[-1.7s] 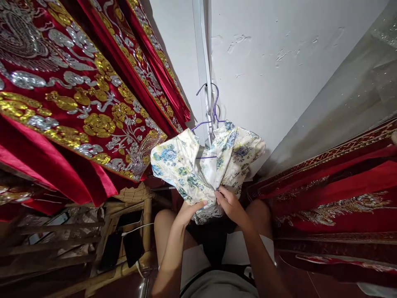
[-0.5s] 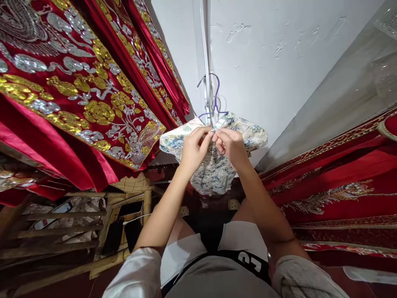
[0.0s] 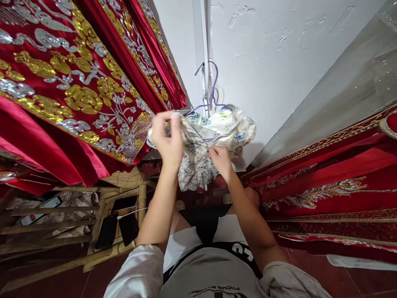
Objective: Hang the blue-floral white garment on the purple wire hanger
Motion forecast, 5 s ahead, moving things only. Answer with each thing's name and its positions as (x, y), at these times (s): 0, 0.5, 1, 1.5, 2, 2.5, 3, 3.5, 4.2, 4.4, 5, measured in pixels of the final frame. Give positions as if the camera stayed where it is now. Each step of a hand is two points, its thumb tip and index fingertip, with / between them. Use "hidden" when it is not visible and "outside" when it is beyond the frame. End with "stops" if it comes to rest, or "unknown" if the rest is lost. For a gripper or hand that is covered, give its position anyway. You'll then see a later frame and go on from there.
blue-floral white garment: (202, 147) (216, 153) (214, 182) (204, 172) (208, 173) (212, 162) (220, 156) (218, 157) (204, 157) (199, 158) (188, 158)
left hand: (173, 116)/(176, 121) (175, 154)/(176, 157) (211, 160)/(213, 147) (193, 179)/(189, 182) (181, 182)/(179, 177) (180, 134)/(183, 135) (183, 116)/(181, 120) (175, 123)/(176, 129) unknown
right hand: (210, 150)/(214, 159) (212, 171)/(216, 182) (219, 150)/(209, 165) (213, 138)/(207, 125) (238, 148)/(232, 149) (236, 151)/(228, 148) (261, 136)/(263, 135) (257, 126)/(244, 132) (245, 212)/(207, 160) (213, 197)/(203, 163) (209, 177)/(208, 179)

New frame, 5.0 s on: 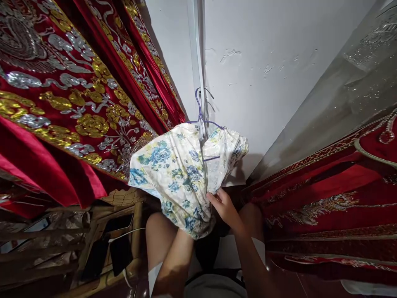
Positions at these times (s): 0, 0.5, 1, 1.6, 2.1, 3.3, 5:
blue-floral white garment: (186, 174) (187, 169) (199, 163) (198, 169) (202, 162) (201, 198) (212, 167)
right hand: (207, 192)/(207, 195) (206, 191)/(206, 201) (202, 138)/(201, 148) (198, 147)/(198, 156) (201, 187)/(201, 195) (203, 206)/(201, 196) (254, 140)/(258, 147)

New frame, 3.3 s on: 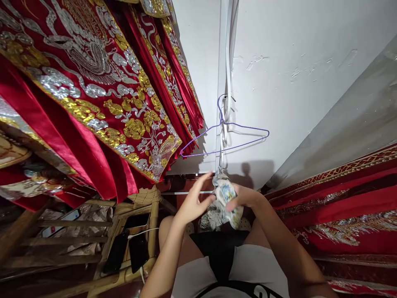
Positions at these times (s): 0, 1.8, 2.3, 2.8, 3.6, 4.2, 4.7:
blue-floral white garment: (224, 203) (234, 171) (230, 178) (236, 172) (221, 166) (213, 175) (212, 176)
purple wire hanger: (224, 137) (224, 137) (230, 136) (195, 139) (250, 127) (229, 140) (229, 140)
right hand: (228, 211)/(223, 201) (281, 145)/(284, 153) (262, 158)/(251, 157) (281, 160)/(241, 172) (263, 157)/(270, 143) (230, 199)/(227, 206) (223, 197)/(225, 204)

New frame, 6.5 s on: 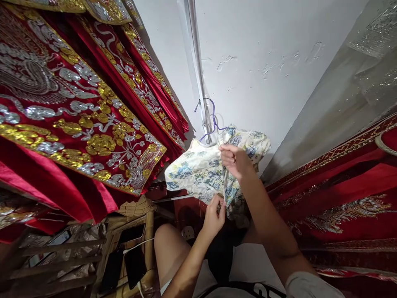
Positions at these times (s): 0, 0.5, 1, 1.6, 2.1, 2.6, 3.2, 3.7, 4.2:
blue-floral white garment: (215, 170) (209, 174) (202, 170) (221, 186) (215, 211) (209, 192) (214, 181) (214, 182) (215, 190)
left hand: (224, 201)/(224, 206) (203, 167)/(202, 156) (145, 156)/(148, 161) (199, 188)/(200, 190) (213, 186)/(212, 183) (181, 208)/(184, 209) (183, 176)/(178, 178) (181, 155)/(181, 151) (183, 152)/(192, 150)
right hand: (220, 153)/(222, 156) (210, 157)/(217, 167) (218, 179)/(225, 184) (225, 202)/(230, 207) (212, 202)/(210, 199) unknown

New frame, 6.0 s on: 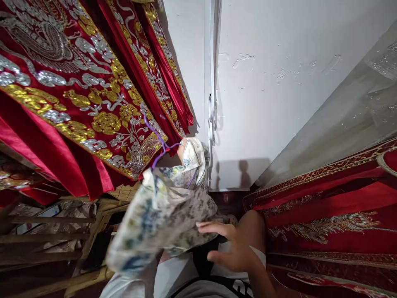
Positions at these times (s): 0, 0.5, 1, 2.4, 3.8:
blue-floral white garment: hidden hidden (202, 179) (217, 165) (215, 214)
right hand: (206, 265)/(198, 234) (221, 224)/(216, 219) (210, 200)/(208, 213) (219, 150)/(214, 159) (222, 184)/(204, 202)

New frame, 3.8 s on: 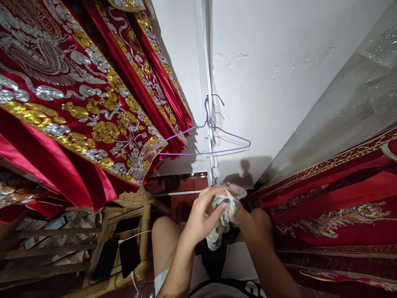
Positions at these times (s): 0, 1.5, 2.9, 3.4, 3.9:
blue-floral white garment: (221, 215) (215, 179) (223, 171) (177, 220) (201, 178)
purple wire hanger: (205, 140) (205, 140) (208, 135) (164, 165) (226, 136)
left hand: (225, 205)/(227, 192) (180, 154)/(177, 158) (175, 146)/(180, 142) (165, 134)/(190, 148) (194, 162)/(203, 162)
right hand: (226, 184)/(210, 204) (238, 165)/(241, 171) (289, 129)/(261, 134) (224, 210)/(210, 164) (241, 159)/(248, 130)

